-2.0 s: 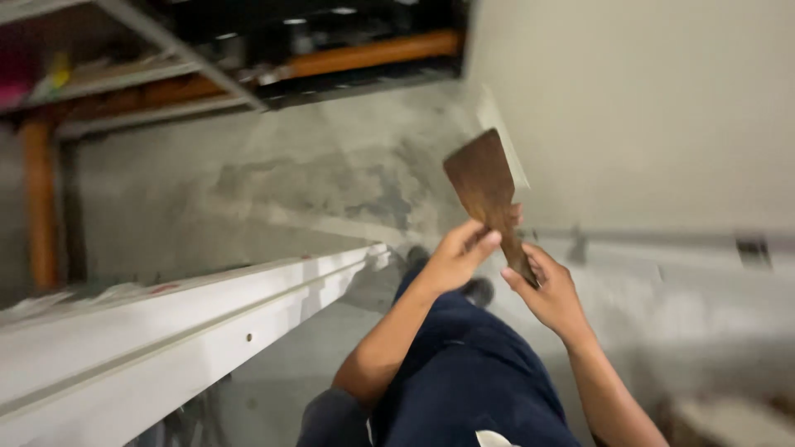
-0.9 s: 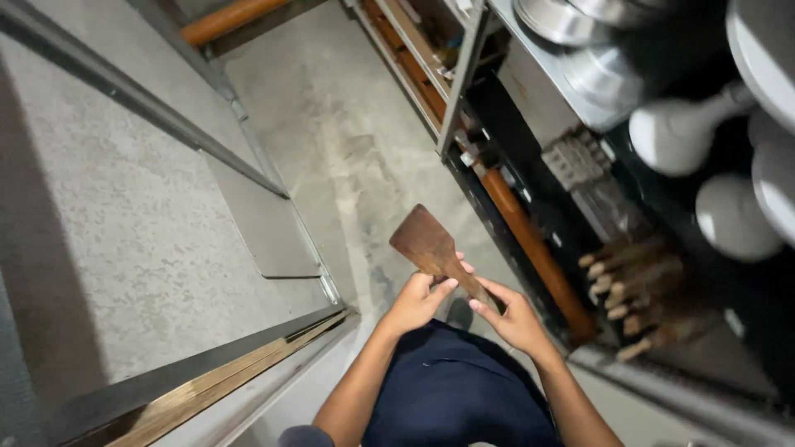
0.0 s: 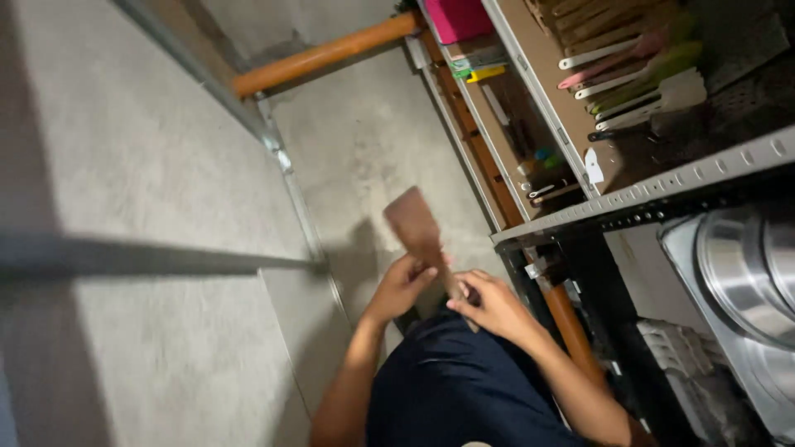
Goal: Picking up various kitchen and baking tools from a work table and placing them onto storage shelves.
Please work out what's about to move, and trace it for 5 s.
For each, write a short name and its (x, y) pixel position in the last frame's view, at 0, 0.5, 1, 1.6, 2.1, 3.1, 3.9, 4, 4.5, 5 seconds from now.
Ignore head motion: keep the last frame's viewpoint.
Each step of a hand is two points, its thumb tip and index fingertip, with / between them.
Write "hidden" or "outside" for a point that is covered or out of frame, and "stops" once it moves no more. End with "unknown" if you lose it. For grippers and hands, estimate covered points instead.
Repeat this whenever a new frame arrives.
dark wooden spatula: (427, 248) (530, 89) outside (609, 40) (605, 18) hidden hidden hidden hidden hidden
left hand: (442, 268)/(445, 259) (389, 134)/(391, 136) (388, 36)/(392, 47) (388, 4)/(393, 17) (394, 4)/(399, 16) (440, 132)/(450, 132) (558, 392)/(557, 405) outside outside outside
right hand: (453, 306)/(452, 279) (508, 131)/(519, 131) (558, 28)/(572, 40) (568, 65)/(575, 74) (547, 66)/(560, 68) (491, 251)/(503, 248) outside outside outside outside

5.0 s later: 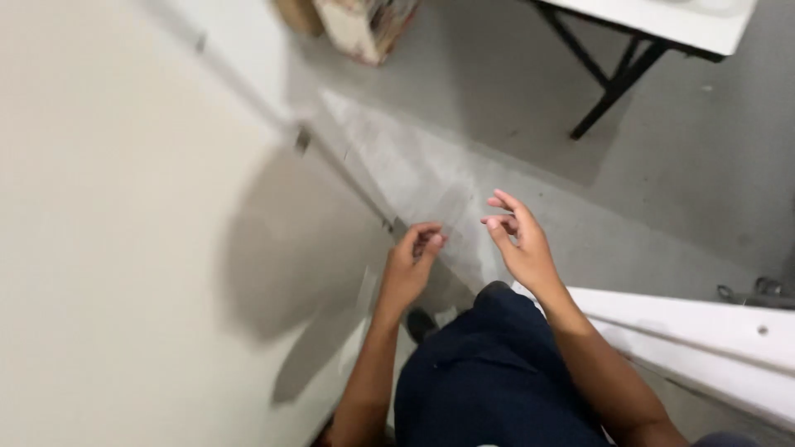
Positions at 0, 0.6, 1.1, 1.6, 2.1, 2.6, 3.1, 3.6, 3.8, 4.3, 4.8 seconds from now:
left hand: (441, 240)/(442, 232) (534, 72)/(537, 72) outside outside outside outside outside outside outside outside outside
right hand: (492, 225)/(497, 194) (610, 39)/(608, 25) outside outside outside outside outside outside outside outside outside

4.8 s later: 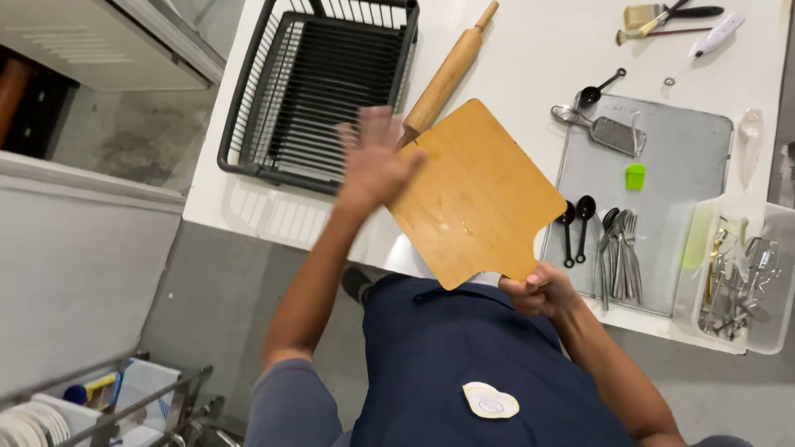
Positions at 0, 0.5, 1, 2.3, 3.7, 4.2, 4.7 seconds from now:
wooden cutting board with handle: (475, 192) (375, 208) (194, 260) (17, 138) outside outside outside
left hand: (426, 158)/(404, 124) (320, 229)/(334, 228) (136, 297)/(173, 322) outside outside outside outside
right hand: (533, 280)/(501, 266) (447, 244)/(462, 222) (193, 303)/(170, 261) (60, 112)/(51, 124) outside outside outside

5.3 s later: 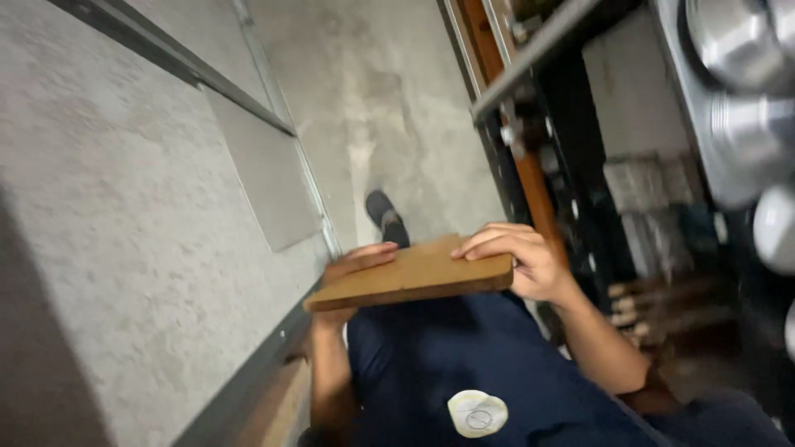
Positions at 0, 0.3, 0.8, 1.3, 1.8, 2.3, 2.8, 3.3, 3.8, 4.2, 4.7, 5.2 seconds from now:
wooden cutting board with handle: (416, 273) (270, 147) outside outside outside outside outside outside outside outside hidden hidden
left hand: (384, 284)/(393, 259) (297, 228)/(323, 211) (256, 70)/(262, 66) outside outside outside outside outside outside outside outside outside
right hand: (481, 262)/(465, 256) (384, 170)/(369, 167) outside outside outside outside outside outside outside outside outside outside

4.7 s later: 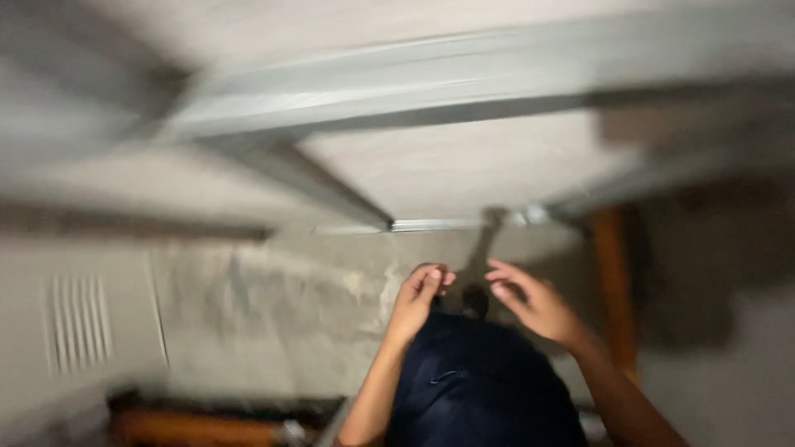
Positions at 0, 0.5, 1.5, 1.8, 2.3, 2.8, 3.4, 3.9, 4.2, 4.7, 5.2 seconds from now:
left hand: (435, 271)/(445, 266) (177, 272)/(177, 256) outside outside outside outside outside outside outside outside outside
right hand: (496, 288)/(487, 267) (253, 213)/(227, 187) outside outside outside outside outside outside outside outside outside

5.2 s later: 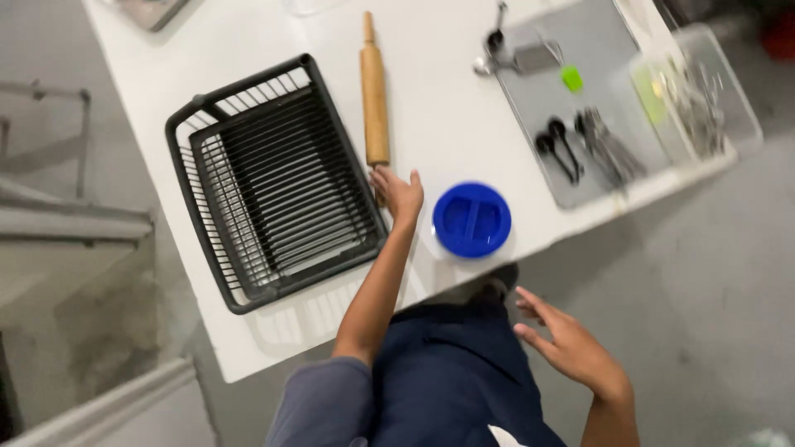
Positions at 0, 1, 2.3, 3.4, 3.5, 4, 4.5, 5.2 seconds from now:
wooden rolling pin: (375, 107) (419, 115) (133, 412) outside outside outside outside outside
left hand: (413, 176)/(376, 173) (457, 212)/(452, 211) outside outside outside outside outside outside
right hand: (518, 329)/(519, 293) (495, 76)/(442, 103) (143, 379)/(129, 399) outside outside outside outside outside

